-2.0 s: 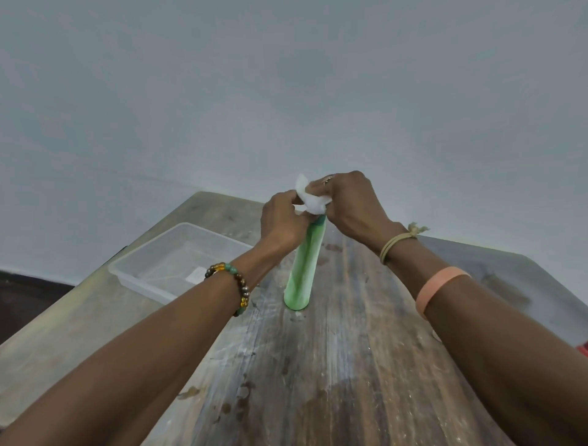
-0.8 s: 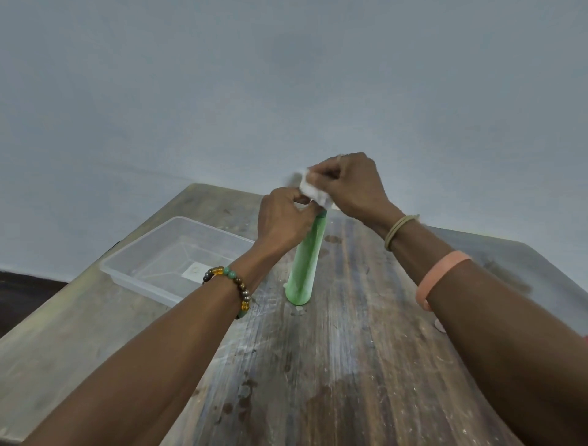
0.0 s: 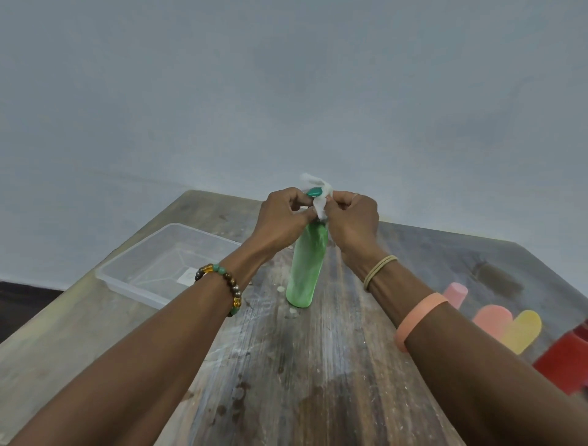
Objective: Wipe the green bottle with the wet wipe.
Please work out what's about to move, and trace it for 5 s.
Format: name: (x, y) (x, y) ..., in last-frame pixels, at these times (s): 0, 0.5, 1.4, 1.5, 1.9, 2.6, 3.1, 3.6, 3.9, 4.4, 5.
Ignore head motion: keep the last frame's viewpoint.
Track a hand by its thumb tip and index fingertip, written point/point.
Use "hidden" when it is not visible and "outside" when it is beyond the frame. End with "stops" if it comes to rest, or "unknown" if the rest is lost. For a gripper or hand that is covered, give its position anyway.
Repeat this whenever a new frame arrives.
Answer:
green pump bottle: (309, 253) (313, 254) (312, 255) (311, 256) (311, 257) (406, 322) (425, 360) (428, 354) (426, 345) stops
white wet wipe: (320, 193) (322, 200) (323, 206) (322, 205) (318, 198) (423, 249) (453, 281) (450, 260) (464, 278) (462, 282) (446, 270)
left hand: (321, 210)/(315, 207) (317, 218)/(323, 209) (313, 217)/(322, 218) (314, 214)/(325, 219) (316, 216)/(321, 213) (418, 263)/(415, 258) (441, 295)/(452, 295) (449, 296)/(442, 289) (450, 293)/(431, 272) (458, 295)/(443, 265) (454, 293)/(444, 278)
right hand: (326, 198)/(320, 200) (321, 201)/(320, 204) (326, 201)/(323, 218) (327, 199)/(330, 220) (323, 192)/(330, 226) (426, 237)/(416, 256) (459, 282)/(452, 312) (455, 269)/(449, 302) (468, 268)/(458, 279) (462, 283)/(460, 309) (450, 285)/(430, 278)

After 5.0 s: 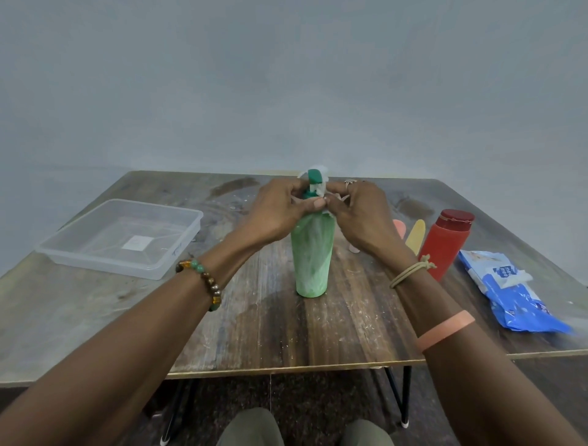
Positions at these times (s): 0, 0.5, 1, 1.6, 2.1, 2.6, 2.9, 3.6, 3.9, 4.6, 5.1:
green pump bottle: (313, 241) (309, 238) (305, 239) (300, 237) (301, 238) (298, 240) (299, 239) (299, 241) (299, 242) (305, 238) (299, 244)
white wet wipe: (321, 184) (326, 189) (318, 188) (314, 190) (314, 189) (313, 188) (315, 192) (313, 197) (315, 195) (318, 193) (313, 201)
left hand: (326, 199)/(325, 192) (324, 202)/(319, 187) (321, 204)/(318, 188) (302, 197)/(304, 186) (313, 202)/(313, 182) (307, 205)/(308, 189) (301, 203)/(309, 186) (298, 203)/(312, 191) (305, 201)/(302, 190) (301, 201)/(307, 191) (306, 198)/(311, 196)
right hand: (324, 195)/(311, 193) (334, 193)/(323, 195) (324, 191)/(313, 190) (328, 197)/(319, 203) (325, 192)/(319, 197) (321, 197)/(311, 197) (319, 195)/(314, 203) (316, 196)/(315, 209) (316, 201)/(317, 219) (324, 198)/(320, 211) (317, 203)/(319, 221)

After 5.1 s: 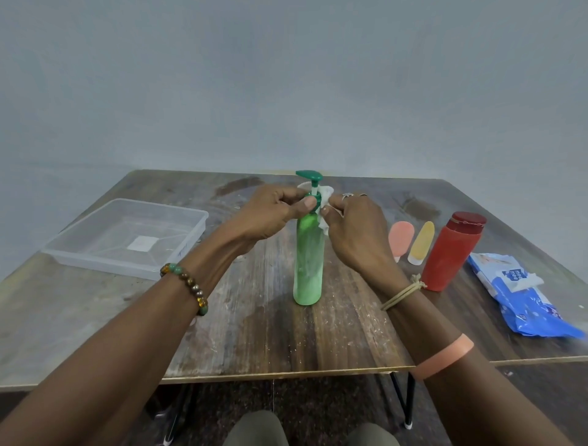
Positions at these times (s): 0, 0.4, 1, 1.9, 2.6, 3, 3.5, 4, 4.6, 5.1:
white wet wipe: (324, 202) (324, 202) (327, 206) (320, 208) (317, 225) (317, 223) (327, 213) (323, 223) (325, 226) (324, 228)
left hand: (317, 200)/(322, 198) (314, 197)/(315, 188) (322, 201)/(325, 191) (321, 201)/(322, 194) (324, 200)/(319, 192) (315, 200)/(316, 191) (322, 202)/(324, 198) (316, 207)/(320, 193) (324, 210)/(315, 195) (329, 211)/(317, 199)
right hand: (328, 204)/(330, 223) (315, 202)/(317, 214) (334, 198)/(323, 201) (330, 198)/(324, 202) (324, 210)/(321, 232) (327, 209)/(320, 229) (334, 200)/(327, 205) (333, 206)/(326, 215) (331, 208)/(322, 222) (331, 216)/(323, 224)

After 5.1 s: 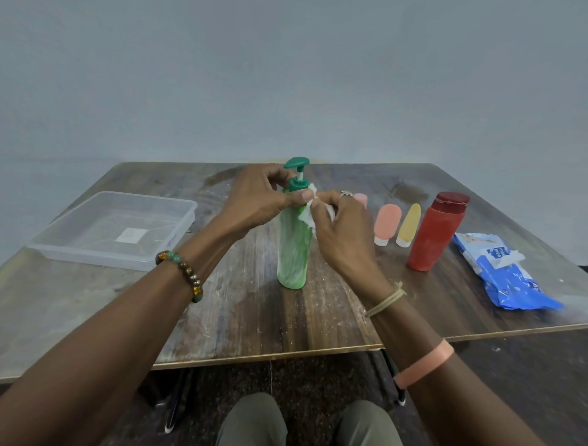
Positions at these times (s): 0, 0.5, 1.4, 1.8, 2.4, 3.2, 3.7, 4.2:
green pump bottle: (295, 232) (291, 232) (288, 230) (272, 231) (239, 269) (215, 265) (224, 257) (229, 254)
white wet wipe: (310, 211) (309, 200) (287, 223) (323, 241) (281, 269) (234, 249) (251, 256) (266, 251)
left hand: (314, 194)/(301, 183) (294, 185)/(295, 186) (294, 185)/(296, 188) (278, 203)/(260, 195) (226, 256)/(213, 256) (207, 278)/(196, 251) (205, 257)/(196, 235) (205, 257)/(197, 233)
right hand: (316, 199)/(309, 207) (317, 196)/(311, 189) (295, 210)/(290, 205) (334, 217)/(328, 222) (291, 243)/(287, 241) (237, 245)/(234, 234) (252, 238)/(250, 229) (275, 246)/(269, 234)

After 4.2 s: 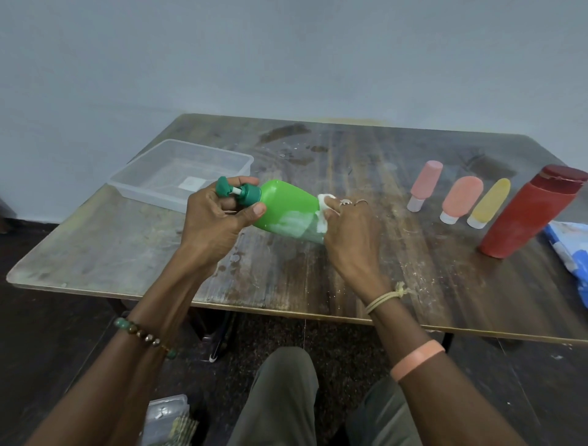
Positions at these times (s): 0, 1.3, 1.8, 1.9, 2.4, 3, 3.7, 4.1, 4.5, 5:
green pump bottle: (288, 210) (286, 211) (282, 207) (282, 207) (282, 210) (285, 204) (274, 204) (273, 193) (274, 205) (270, 210)
white wet wipe: (323, 212) (347, 247) (333, 235) (340, 220) (341, 221) (323, 210) (293, 208) (273, 212) (284, 221) (300, 226)
left hand: (263, 210)/(258, 184) (247, 201)/(242, 188) (245, 193)/(237, 192) (247, 193)/(239, 195) (248, 200)/(240, 191) (259, 196)/(252, 183) (259, 196)/(246, 190) (264, 187)/(246, 189) (257, 189)/(239, 198) (247, 194)/(234, 207)
right hand: (334, 208)/(328, 194) (357, 236)/(348, 237) (341, 232)/(338, 222) (348, 223)/(347, 212) (352, 222)/(346, 207) (327, 210)/(320, 199) (303, 202)/(293, 188) (287, 210)/(278, 197) (288, 226)/(282, 211) (304, 224)/(304, 208)

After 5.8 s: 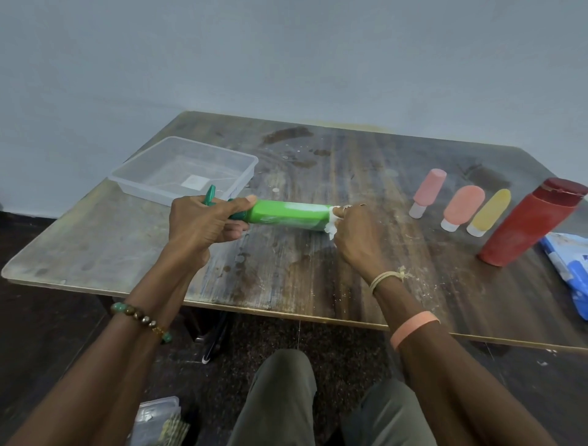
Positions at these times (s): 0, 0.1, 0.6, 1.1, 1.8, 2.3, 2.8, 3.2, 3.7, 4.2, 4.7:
white wet wipe: (332, 223) (323, 229) (336, 226) (326, 202) (313, 216) (285, 213) (289, 228) (285, 231) (308, 231) (332, 219) (308, 211)
left hand: (252, 195)/(236, 208) (252, 199)/(237, 210) (245, 214)/(236, 212) (247, 217)/(236, 206) (252, 215)/(241, 207) (252, 211)/(240, 209) (258, 212)/(246, 210) (257, 219)/(246, 217) (251, 218)/(242, 222) (251, 221)/(241, 224) (260, 221)/(249, 217)
right hand: (336, 224)/(335, 208) (329, 230)/(330, 214) (344, 226)/(338, 218) (342, 207)/(327, 200) (325, 217)/(314, 211) (288, 219)/(284, 217) (298, 230)/(292, 215) (305, 240)/(298, 219) (323, 233)/(317, 224) (339, 223)/(331, 214) (315, 210)/(302, 205)

